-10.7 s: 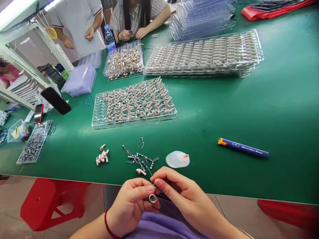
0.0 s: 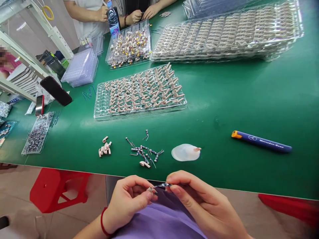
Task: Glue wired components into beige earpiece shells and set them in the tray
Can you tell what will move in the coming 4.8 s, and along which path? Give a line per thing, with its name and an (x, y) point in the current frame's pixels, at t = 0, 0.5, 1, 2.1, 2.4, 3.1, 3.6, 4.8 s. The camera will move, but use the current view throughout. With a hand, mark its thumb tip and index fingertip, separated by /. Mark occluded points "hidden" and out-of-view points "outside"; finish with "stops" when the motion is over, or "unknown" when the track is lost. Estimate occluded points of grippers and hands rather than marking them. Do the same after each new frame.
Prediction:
beige earpiece shell: (151, 191) (150, 191) (152, 191) (156, 197) (156, 197) (141, 173) (140, 169) (140, 169)
small wired component: (164, 185) (162, 186) (157, 189) (159, 196) (159, 196) hidden hidden hidden
translucent glue bottle: (185, 153) (185, 153) (185, 153) (185, 153) (185, 153) (185, 153) (181, 185) (175, 191)
left hand: (156, 194)/(153, 191) (156, 194)/(154, 191) (154, 189)/(157, 194) (160, 198)/(157, 200) (161, 198)/(157, 201) (138, 176)/(143, 174) (138, 171)/(141, 172) (138, 170)/(141, 172)
right hand: (172, 187)/(167, 187) (169, 187)/(166, 190) (163, 188)/(160, 194) (161, 194)/(157, 196) (161, 195)/(157, 196) unknown

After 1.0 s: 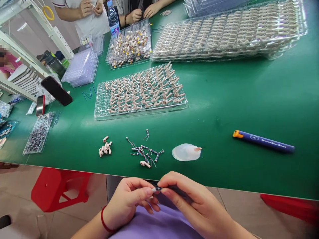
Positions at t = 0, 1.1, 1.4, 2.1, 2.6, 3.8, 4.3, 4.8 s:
beige earpiece shell: (153, 191) (156, 196) (156, 196) (142, 172) (140, 168) (140, 169) (141, 169) (149, 188)
small wired component: (158, 189) (159, 196) (159, 196) hidden hidden hidden hidden hidden
translucent glue bottle: (186, 153) (186, 153) (186, 153) (186, 153) (181, 185) (175, 191) (188, 182) (193, 154)
left hand: (155, 189)/(157, 194) (161, 198)/(157, 199) (162, 198)/(157, 201) (139, 176)/(143, 174) (138, 171)/(141, 171) (138, 170)/(141, 172) (138, 170)/(141, 171) (151, 190)/(151, 193)
right hand: (163, 188)/(160, 194) (161, 194)/(157, 196) (162, 195)/(157, 196) unknown

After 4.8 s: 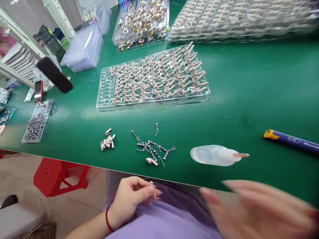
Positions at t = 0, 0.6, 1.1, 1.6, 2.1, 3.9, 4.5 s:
beige earpiece shell: (152, 186) (154, 185) (155, 185) (156, 184) (155, 179) hidden hidden
left hand: (155, 188)/(154, 191) (157, 181)/(159, 187) (156, 180)/(158, 186) (158, 181)/(159, 186) (148, 186)/(156, 182) (108, 130)/(106, 134) (117, 134)/(120, 133)
right hand: (193, 182)/(207, 175) (163, 186)/(157, 186) (165, 185)/(158, 186) (165, 181)/(158, 185) (177, 178)/(167, 174) (176, 183)/(175, 186) (174, 184)/(174, 181)

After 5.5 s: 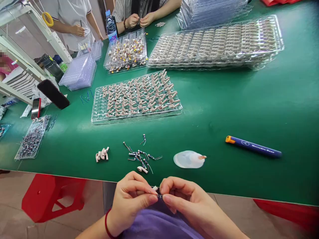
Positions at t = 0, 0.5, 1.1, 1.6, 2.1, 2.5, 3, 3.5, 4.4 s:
beige earpiece shell: (155, 189) (146, 185) (150, 190) (151, 192) (155, 196) (156, 198) (153, 199) (157, 200) (159, 202)
small wired component: (159, 196) (168, 191) (165, 191) (164, 193) (160, 195) (161, 196) (160, 194) (162, 198) (162, 202)
left hand: (159, 199)/(155, 195) (147, 186)/(148, 183) (151, 192)/(151, 191) (152, 195)/(151, 192) (157, 196)/(157, 197) (156, 196)/(157, 198) (154, 190)/(158, 199) (159, 200)/(157, 202) (162, 207)/(159, 205)
right hand: (160, 195)/(163, 198) (176, 195)/(172, 198) (178, 194)/(170, 198) (177, 197)/(168, 200) (172, 199)/(165, 202) (174, 198)/(166, 203) (169, 197)/(162, 200) (165, 198)/(161, 199) (166, 202)/(158, 202)

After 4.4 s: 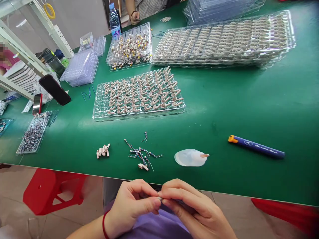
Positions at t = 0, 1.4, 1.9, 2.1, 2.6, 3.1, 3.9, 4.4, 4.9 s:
translucent glue bottle: (190, 158) (177, 194) (177, 195) (177, 196) (178, 196) (182, 182) (189, 161) stops
beige earpiece shell: (159, 199) (139, 171) (139, 171) (139, 171) (140, 171) (141, 180) (149, 191) stops
left hand: (162, 203)/(159, 201) (136, 171)/(139, 175) (136, 171)/(139, 175) (136, 171)/(140, 174) (136, 172)/(140, 175) (138, 184)/(142, 178) (151, 186)/(153, 195) (153, 186)/(154, 194) (152, 185)/(153, 192)
right hand: (166, 198)/(158, 198) (175, 197)/(169, 181) (173, 196)/(167, 181) (175, 198)/(168, 182) (176, 199)/(169, 183) unknown

